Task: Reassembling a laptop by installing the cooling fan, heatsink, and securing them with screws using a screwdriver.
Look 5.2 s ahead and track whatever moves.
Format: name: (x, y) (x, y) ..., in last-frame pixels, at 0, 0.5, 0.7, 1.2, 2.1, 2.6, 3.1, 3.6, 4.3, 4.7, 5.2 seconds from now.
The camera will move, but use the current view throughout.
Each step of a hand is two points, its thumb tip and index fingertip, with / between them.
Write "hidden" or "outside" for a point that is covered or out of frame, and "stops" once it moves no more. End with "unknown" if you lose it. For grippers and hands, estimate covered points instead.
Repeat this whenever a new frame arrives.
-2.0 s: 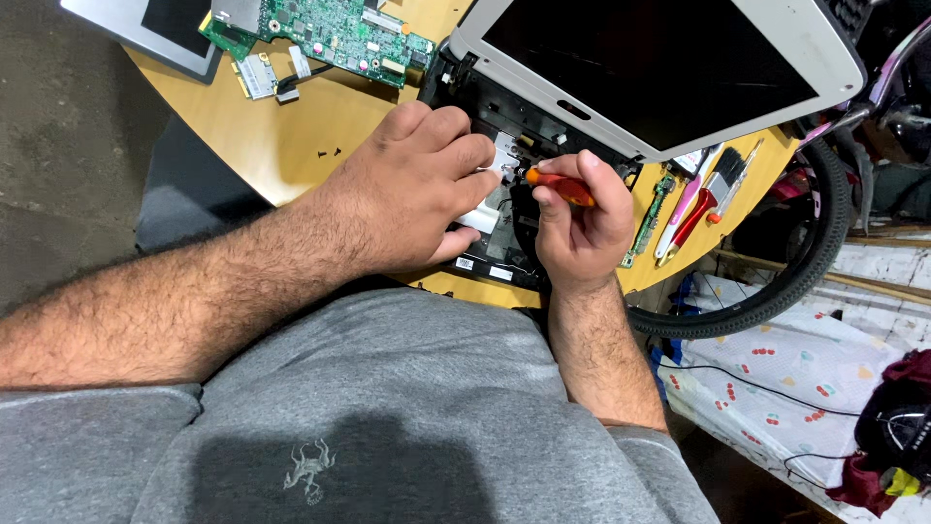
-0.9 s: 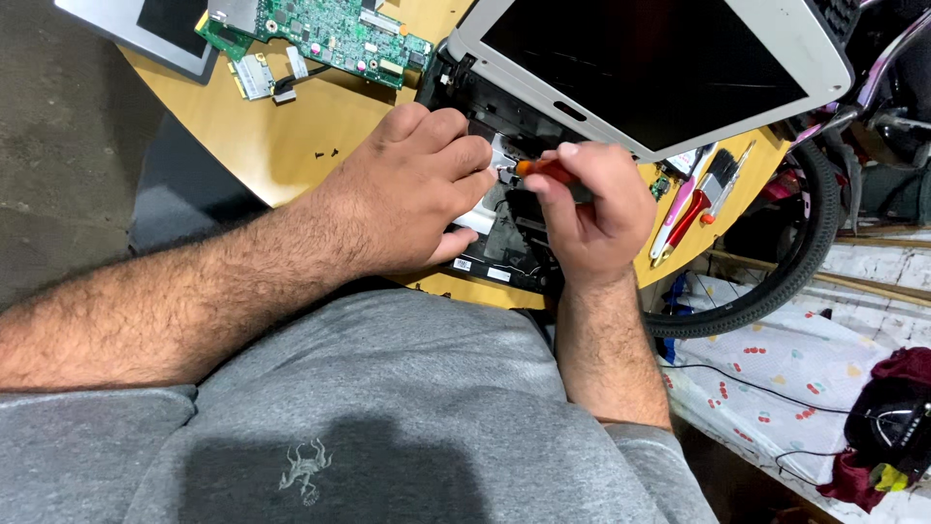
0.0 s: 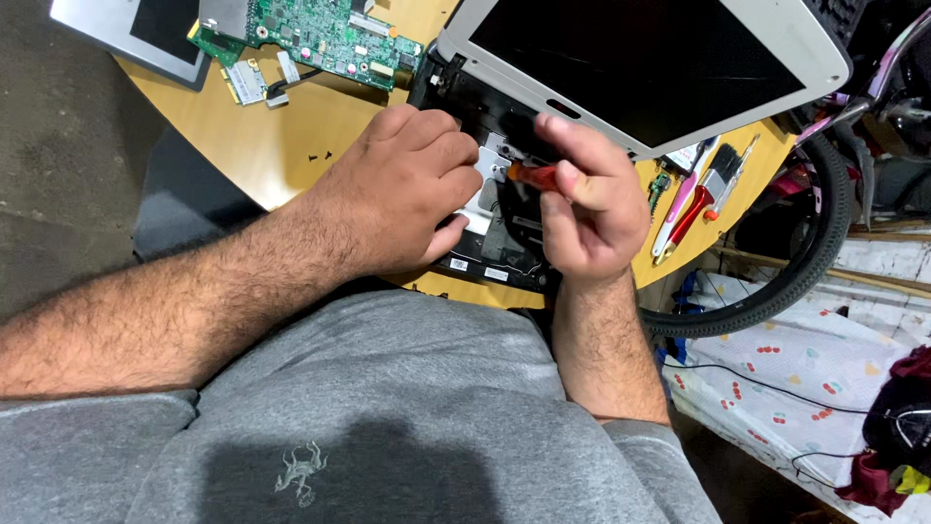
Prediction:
red and orange screwdriver: (537, 176) (539, 169) (537, 171) (545, 166) (546, 164) (530, 157) (540, 164) (544, 165) (545, 167) (579, 171) (594, 178)
left hand: (463, 222)/(462, 183) (460, 219)/(452, 194) (458, 224)/(458, 191) (458, 226)/(456, 192) (460, 228)/(463, 189) (460, 227)/(462, 189) (458, 229)/(462, 190) (459, 229)/(460, 191) (457, 227)/(463, 191) (466, 230)/(464, 197) (306, 132)/(298, 114)
right hand: (552, 189)/(555, 169) (524, 180)/(560, 175) (540, 180)/(555, 179) (563, 175)/(579, 168) (560, 169)/(576, 171) (532, 164)/(554, 139) (525, 171)/(563, 157) (524, 171)/(574, 153) (523, 173)/(570, 161) (554, 177)/(616, 164) (573, 176)/(638, 170)

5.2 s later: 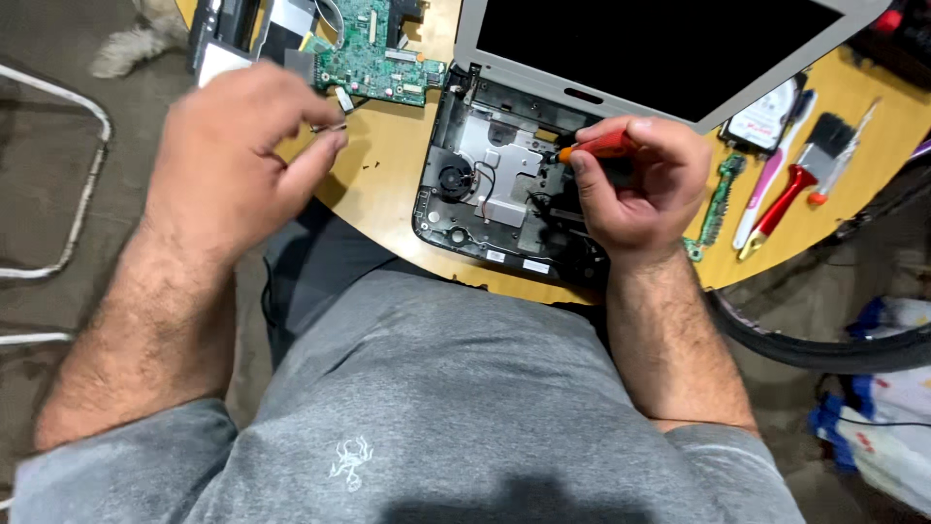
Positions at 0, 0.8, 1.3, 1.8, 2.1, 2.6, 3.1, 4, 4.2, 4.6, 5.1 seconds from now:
red and orange screwdriver: (596, 147) (599, 151) (612, 149) (623, 171) (618, 197) (617, 197) (608, 201) stops
left hand: (342, 137)/(333, 123) (360, 164)/(357, 160) (441, 212)/(458, 210) (444, 184)/(442, 166) (493, 189)/(489, 176) (499, 197)/(495, 180) (502, 194)/(497, 182) (513, 202)/(500, 194) (514, 206)/(499, 197) (518, 214)/(508, 176) (520, 210)/(514, 159)
right hand: (580, 150)/(635, 130) (571, 160)/(635, 128) (586, 159)/(654, 123) (612, 187)/(677, 150) (606, 221)/(668, 197) (604, 216)/(664, 196) (595, 219)/(650, 206) (598, 221)/(644, 207) (593, 222)/(635, 210) (605, 224)/(644, 209) (602, 224)/(641, 210)

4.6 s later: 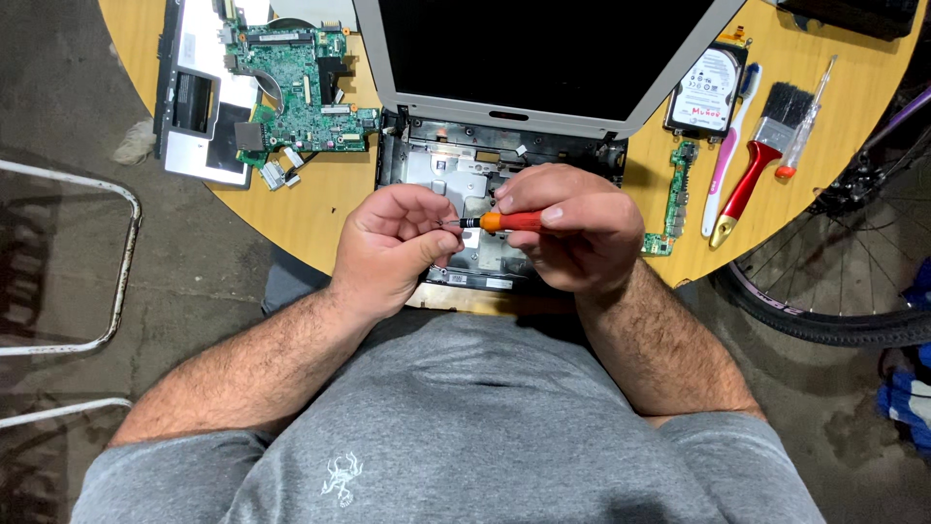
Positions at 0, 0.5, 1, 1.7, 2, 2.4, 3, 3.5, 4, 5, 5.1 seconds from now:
red and orange screwdriver: (514, 221) (511, 222) (509, 223) (496, 227) (500, 211) (428, 186) (398, 164) (392, 167) (393, 169) (386, 172) (386, 172)
left hand: (457, 238)/(443, 203) (454, 234)/(439, 188) (444, 226)/(446, 209) (443, 226)/(442, 219) (418, 238)/(389, 205) (390, 249)/(375, 248) (386, 250)/(365, 242) stops
right hand: (515, 239)/(544, 221) (512, 240)/(542, 222) (509, 241)/(538, 222) (487, 246)/(514, 228) (489, 229)/(526, 201) (420, 205)/(433, 171) (396, 176)/(393, 142) (392, 179)/(386, 154) (394, 181)/(388, 156) (385, 182)/(377, 153) (385, 182)/(377, 153)

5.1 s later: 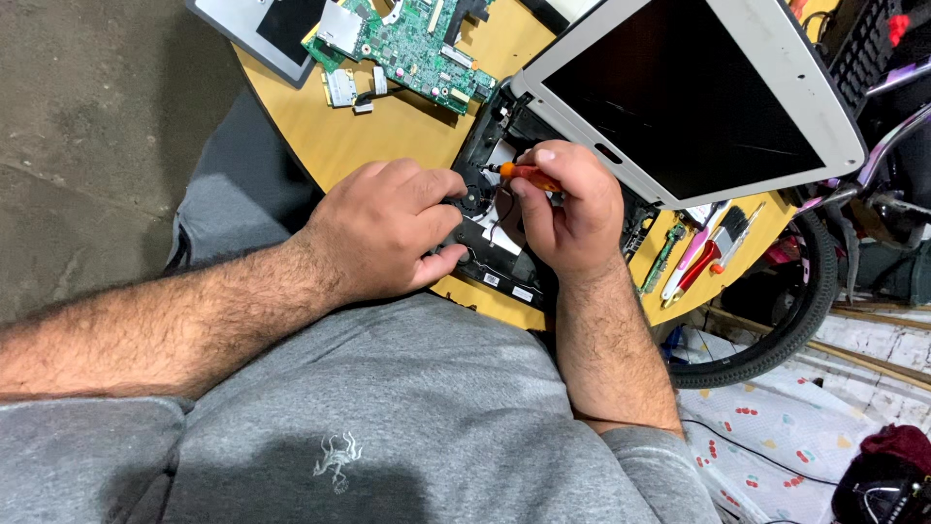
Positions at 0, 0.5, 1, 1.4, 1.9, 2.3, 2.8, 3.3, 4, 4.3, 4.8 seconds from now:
red and orange screwdriver: (529, 175) (523, 173) (509, 164) (501, 167) (512, 168) (517, 171) (524, 160) (521, 162) (532, 153) (529, 150) (535, 164)
left hand: (463, 240)/(441, 222) (463, 242)/(448, 218) (460, 241)/(442, 221) (455, 243)/(445, 219) (458, 240)/(449, 218) (460, 239)/(449, 215) (456, 251)/(445, 218) (456, 252)/(443, 220) (457, 243)/(450, 215) (462, 247)/(455, 216) (464, 244)/(462, 214)
right hand: (514, 180)/(537, 154) (508, 183)/(533, 146) (504, 178)/(513, 137) (498, 192)/(511, 169) (517, 190)/(520, 163) (511, 183)/(526, 167) (533, 173)/(547, 149) (509, 162)/(540, 166) (544, 186)/(544, 127) (518, 157)/(550, 143) (545, 174)/(543, 161)

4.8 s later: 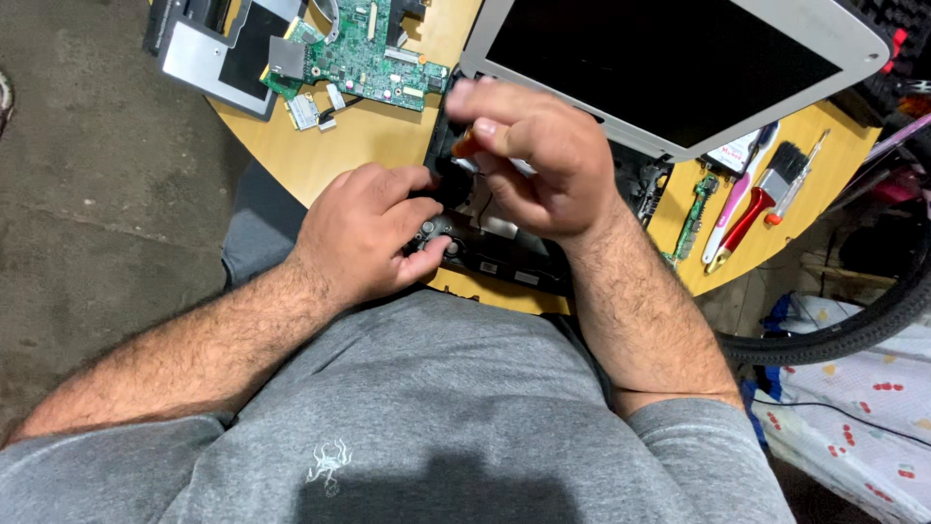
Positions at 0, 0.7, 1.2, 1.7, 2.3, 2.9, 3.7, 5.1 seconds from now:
red and orange screwdriver: (468, 143) (478, 146) (478, 146) (477, 145) hidden hidden (478, 147) (488, 148)
left hand: (447, 237)/(436, 207) (464, 194)/(460, 130) (467, 146)/(479, 149) (462, 155)/(464, 152) (475, 149)/(483, 153) (474, 152)/(480, 150) (478, 183)/(483, 139) (478, 149)/(484, 146)
right hand: (484, 151)/(475, 138) (497, 156)/(496, 152) (491, 155)/(479, 137) (509, 155)/(478, 118) (503, 153)/(475, 133) (497, 150)/(478, 140) (482, 163)/(494, 147) (496, 165)/(479, 128)

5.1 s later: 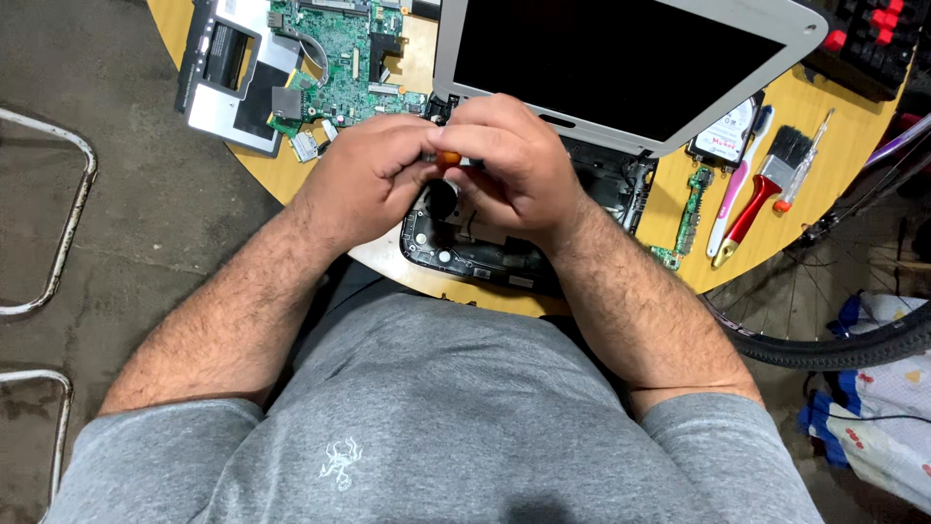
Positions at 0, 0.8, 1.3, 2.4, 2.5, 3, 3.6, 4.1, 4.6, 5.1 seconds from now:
red and orange screwdriver: (448, 157) (440, 155) hidden (437, 159) (440, 158) (441, 158) (464, 149) (472, 145) (478, 144) (484, 159)
small black screw: hidden hidden (360, 191) hidden hidden hidden hidden hidden hidden (439, 184)
left hand: (444, 160)/(451, 157) (414, 177)/(405, 166) (423, 244)/(416, 239) (394, 232)/(393, 220) (367, 212)/(366, 195) (369, 189)/(364, 189) (369, 185)/(366, 188) (370, 190)/(365, 186) (390, 191)/(386, 187) (429, 190)/(412, 177)
right hand: (449, 170)/(431, 139) (428, 166)/(435, 148) (417, 174)/(422, 162) (417, 169)/(432, 150) (421, 170)/(436, 150) (420, 170)/(439, 153) (442, 160)/(462, 135) (448, 156)/(470, 127) (452, 158)/(478, 127) (461, 182)/(498, 142)

